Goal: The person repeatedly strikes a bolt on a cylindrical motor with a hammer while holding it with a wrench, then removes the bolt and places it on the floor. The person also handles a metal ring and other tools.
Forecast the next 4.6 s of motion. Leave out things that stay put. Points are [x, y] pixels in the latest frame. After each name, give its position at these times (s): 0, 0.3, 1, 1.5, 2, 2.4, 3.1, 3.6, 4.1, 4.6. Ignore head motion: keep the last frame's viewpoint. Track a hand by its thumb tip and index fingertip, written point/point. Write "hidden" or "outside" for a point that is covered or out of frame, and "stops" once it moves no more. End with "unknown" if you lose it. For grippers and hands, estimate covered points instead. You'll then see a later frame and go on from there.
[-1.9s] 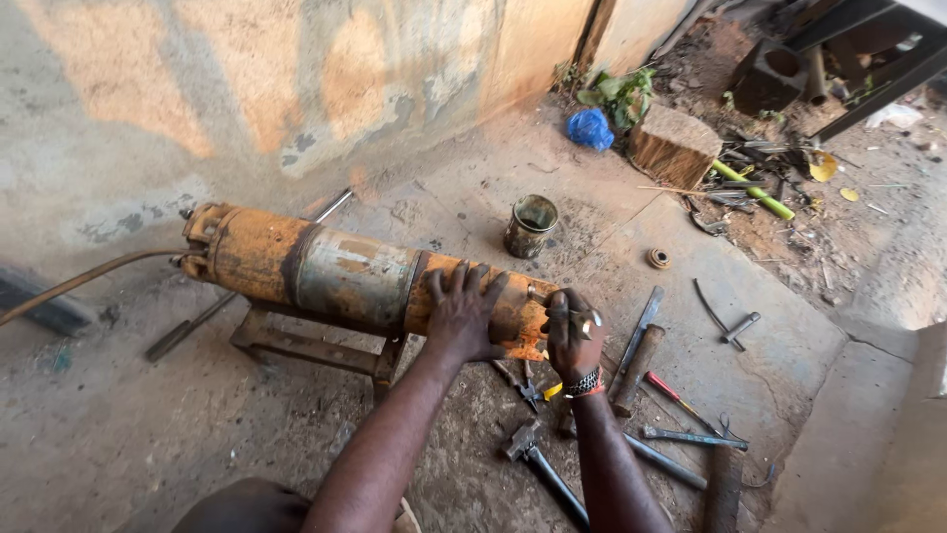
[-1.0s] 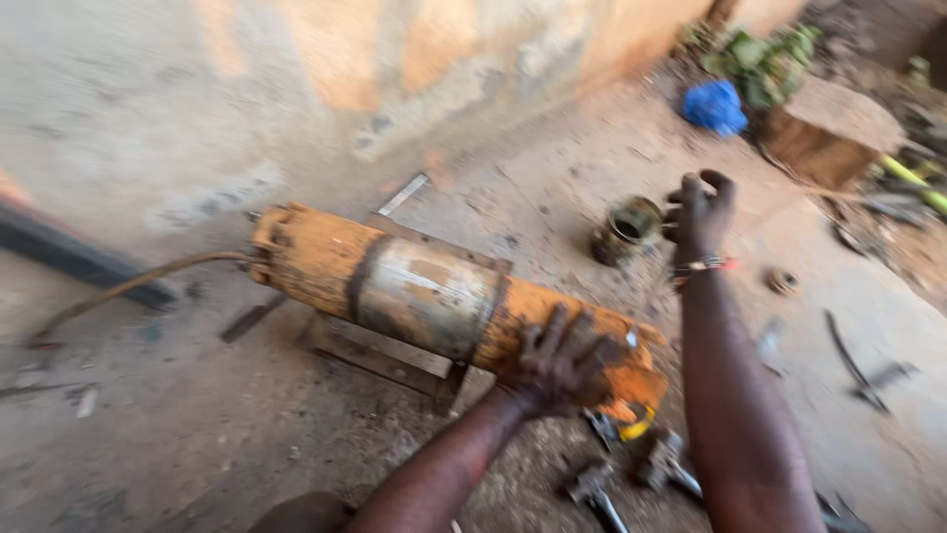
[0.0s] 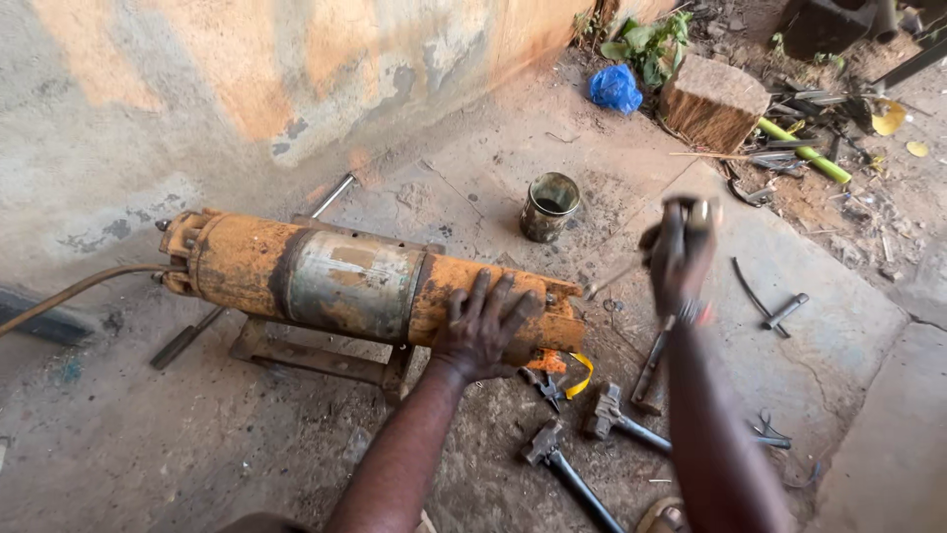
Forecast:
silver wrench: [633, 266] [591, 336] [591, 331] [575, 230] [604, 267] [588, 305] [576, 308] [577, 317] [586, 321] [588, 220]
left hand: [523, 365]/[526, 286] [511, 376]/[528, 290] [507, 332]/[530, 278] [530, 336]/[529, 279] [517, 376]/[532, 287] [507, 371]/[519, 283] [510, 362]/[523, 278] [495, 339]/[528, 280] [505, 352]/[529, 290] [505, 356]/[530, 291]
right hand: [673, 209]/[667, 207] [618, 338]/[605, 332] [656, 363]/[666, 340] [599, 130]/[600, 126] [662, 178]/[639, 211] [672, 299]/[651, 309] [634, 341]/[619, 344] [638, 344]/[618, 343] [663, 340]/[668, 309] [622, 102]/[639, 95]

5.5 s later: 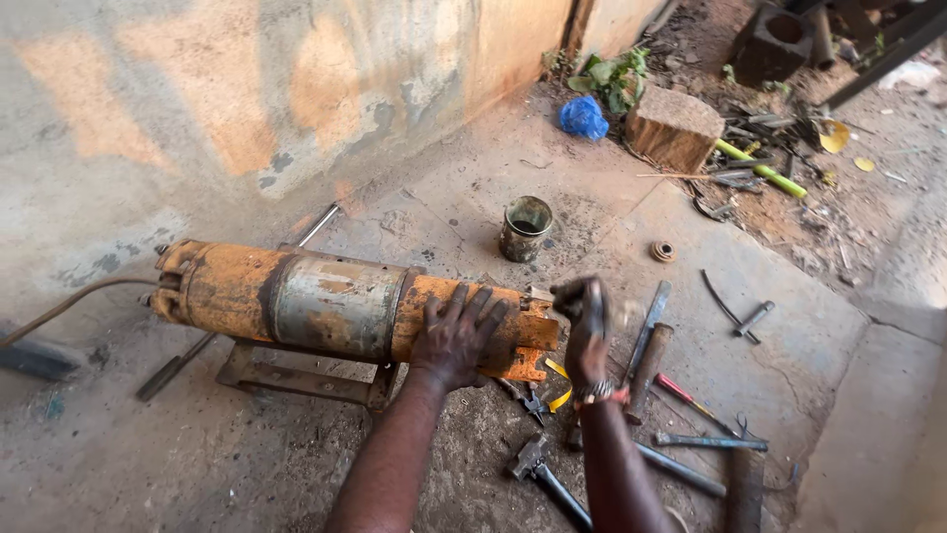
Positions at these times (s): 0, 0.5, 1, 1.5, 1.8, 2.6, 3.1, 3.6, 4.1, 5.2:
orange cylindrical motor: [349, 311] [338, 308] [333, 297] [330, 300] [335, 298] [319, 325] [294, 362] [293, 322] [292, 325] [327, 318]
silver wrench: [559, 299] [558, 315] [555, 301] [545, 298] [551, 295] [537, 303] [513, 291] [549, 366] [576, 421] [603, 384]
small metal-handled hammer: [547, 480] [547, 480] [547, 480] [547, 480] [547, 480] [547, 480] [547, 480] [547, 480] [547, 480] [879, 493]
left hand: [478, 379]/[502, 297] [481, 367]/[495, 296] [468, 369]/[494, 292] [470, 369]/[494, 296] [473, 374]/[492, 290] [507, 304]/[499, 286] [485, 319]/[476, 326] [453, 298]/[433, 305] [444, 306]/[427, 303] [439, 390]/[455, 291]
right hand: [597, 281]/[571, 291] [567, 300]/[559, 291] [576, 281]/[560, 272] [553, 274]/[548, 263] [576, 248]/[578, 238] [547, 235]/[541, 246] [514, 190]/[514, 198] [503, 230]/[505, 240] [514, 414]/[520, 400] [801, 423]/[792, 427]

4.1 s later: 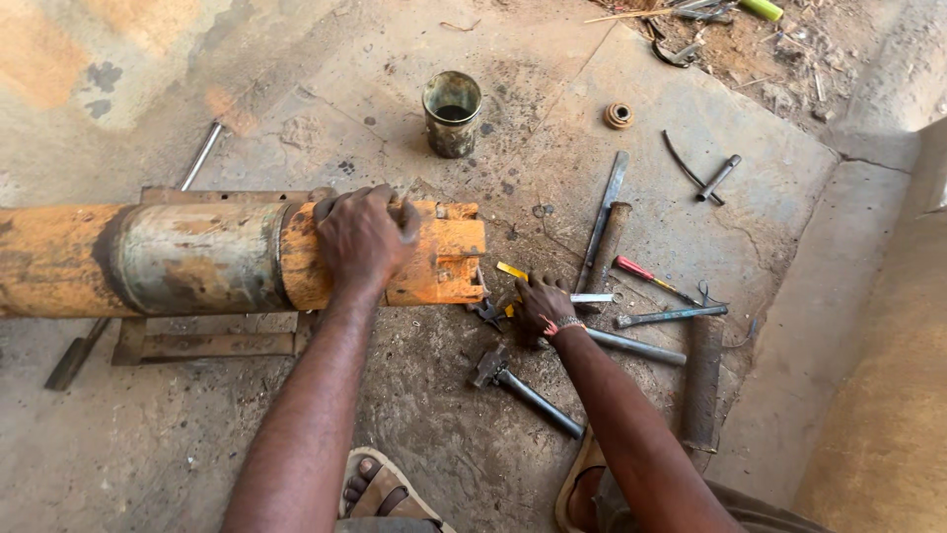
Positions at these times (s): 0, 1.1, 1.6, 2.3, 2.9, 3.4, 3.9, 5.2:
orange cylindrical motor: [229, 258] [263, 244] [278, 245] [255, 229] [271, 239] [283, 241] [280, 246] [267, 241]
silver wrench: [580, 298] [602, 258] stops
small metal-handled hammer: [522, 391] outside [606, 297] [829, 342] [557, 313] [778, 188] [566, 256] [563, 307]
left hand: [408, 203]/[389, 203] [419, 301]/[414, 184] [420, 287]/[418, 178] [389, 255]/[432, 187] [393, 262]/[428, 197] [405, 264]/[432, 200] [392, 256]/[425, 199] [391, 253]/[431, 194]
right hand: [513, 303]/[519, 287] [832, 272]/[821, 277] [566, 272]/[578, 242] [731, 272]/[738, 264] [526, 305]/[540, 268] [689, 193]/[704, 186] [534, 264]/[548, 224] [532, 302]/[546, 268]

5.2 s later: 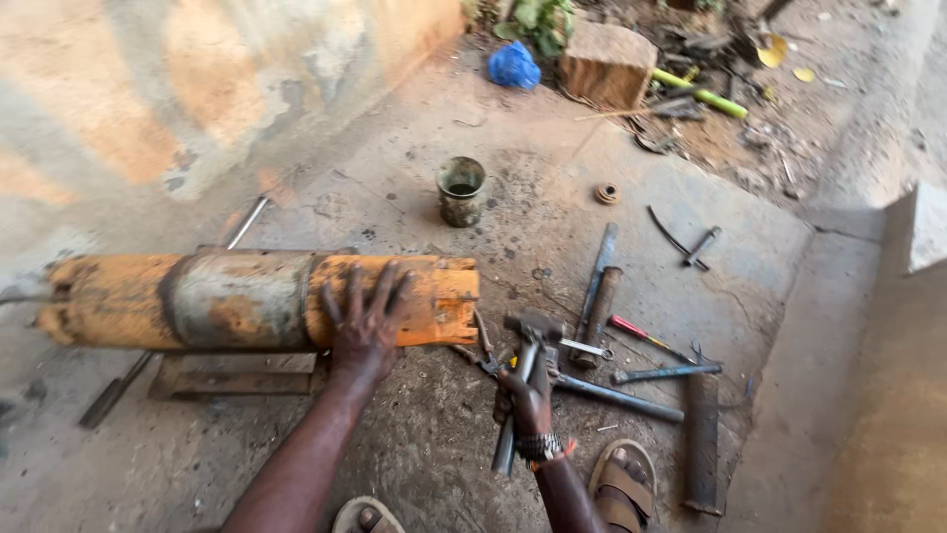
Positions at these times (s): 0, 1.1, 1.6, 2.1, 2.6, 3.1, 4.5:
orange cylindrical motor: [259, 301] [265, 281] [275, 259] [292, 266] [282, 276] [280, 276] [271, 279]
silver wrench: [576, 345] [576, 345] [576, 345] [574, 334] [507, 345] [465, 337] [463, 340]
small metal-handled hammer: [521, 378] [565, 344] [486, 420] stops
left hand: [371, 319]/[411, 269] [377, 311]/[420, 262] [369, 297]/[414, 248] [399, 302]/[446, 257] [402, 321]/[438, 252] [417, 335]/[432, 253] [413, 317]/[444, 252]
right hand: [498, 374]/[514, 343] [543, 346]/[560, 325] [506, 375]/[508, 372] [598, 313]/[593, 318] [511, 360]/[496, 372] [470, 355]/[471, 344] [465, 355]/[458, 344]

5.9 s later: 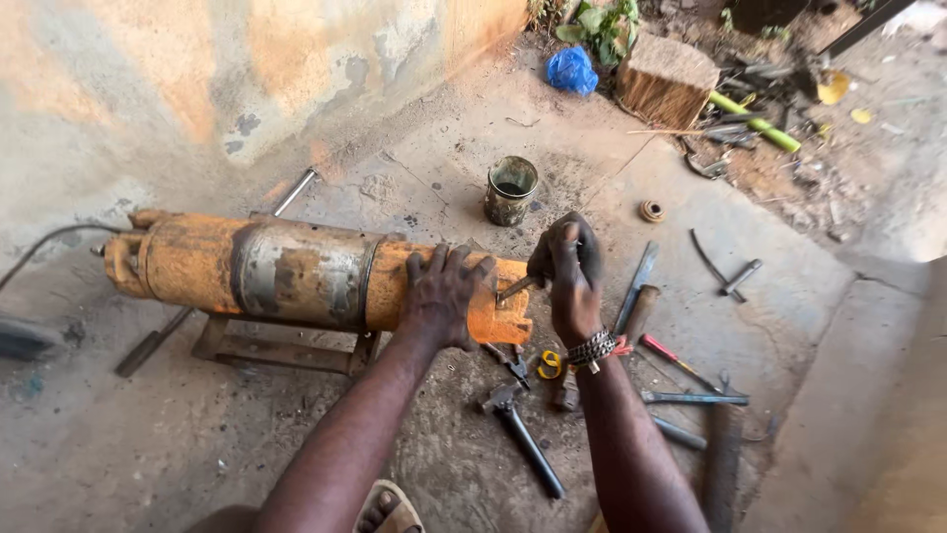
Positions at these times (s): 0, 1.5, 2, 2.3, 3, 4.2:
orange cylindrical motor: [318, 275] [312, 262] [315, 249] [316, 282] [332, 280] [303, 262]
silver wrench: [525, 283] [510, 318] [519, 320] [537, 262] hidden [516, 347]
left hand: [475, 358]/[490, 255] [475, 349]/[499, 248] [470, 307]/[508, 249] [478, 368]/[495, 277] [496, 345]/[478, 260] [458, 351]/[487, 249]
right hand: [566, 226]/[548, 250] [533, 379]/[533, 390] [542, 356]/[580, 362] [578, 203]/[568, 191] [565, 105]/[566, 136] [591, 410]/[568, 424]

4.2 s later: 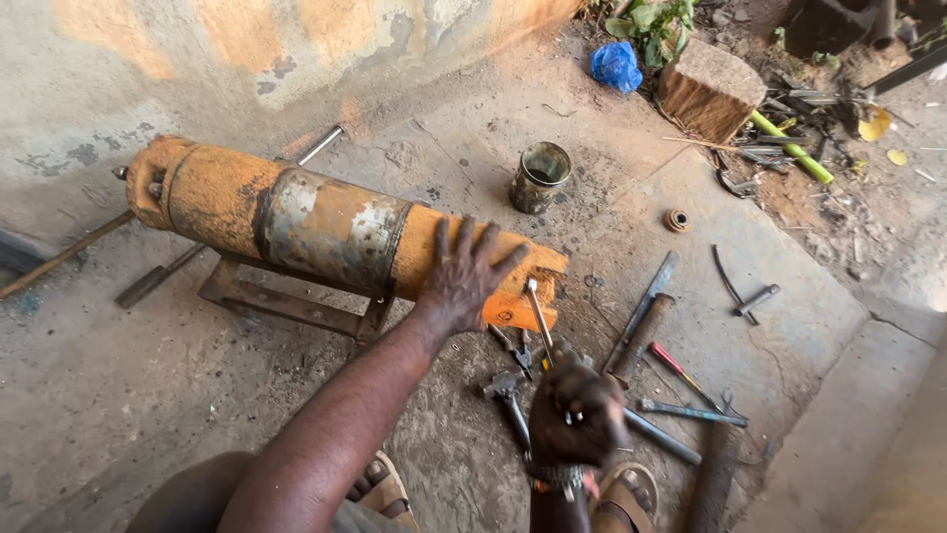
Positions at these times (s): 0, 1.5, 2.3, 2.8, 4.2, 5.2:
orange cylindrical motor: [343, 232] [360, 227] [358, 234] [364, 222] [392, 269] [386, 267]
silver wrench: [546, 338] [567, 320] [561, 346] [575, 319] hidden [598, 345]
left hand: [481, 337]/[521, 241] [493, 329]/[535, 234] [490, 332]/[540, 247] [485, 298]/[537, 249] [551, 360]/[551, 263] [542, 360]/[569, 267]
right hand: [615, 406]/[589, 418] [651, 366]/[622, 370] [649, 419]/[614, 415] [606, 348]/[650, 365] [676, 139]/[663, 159] [674, 357]/[643, 370]

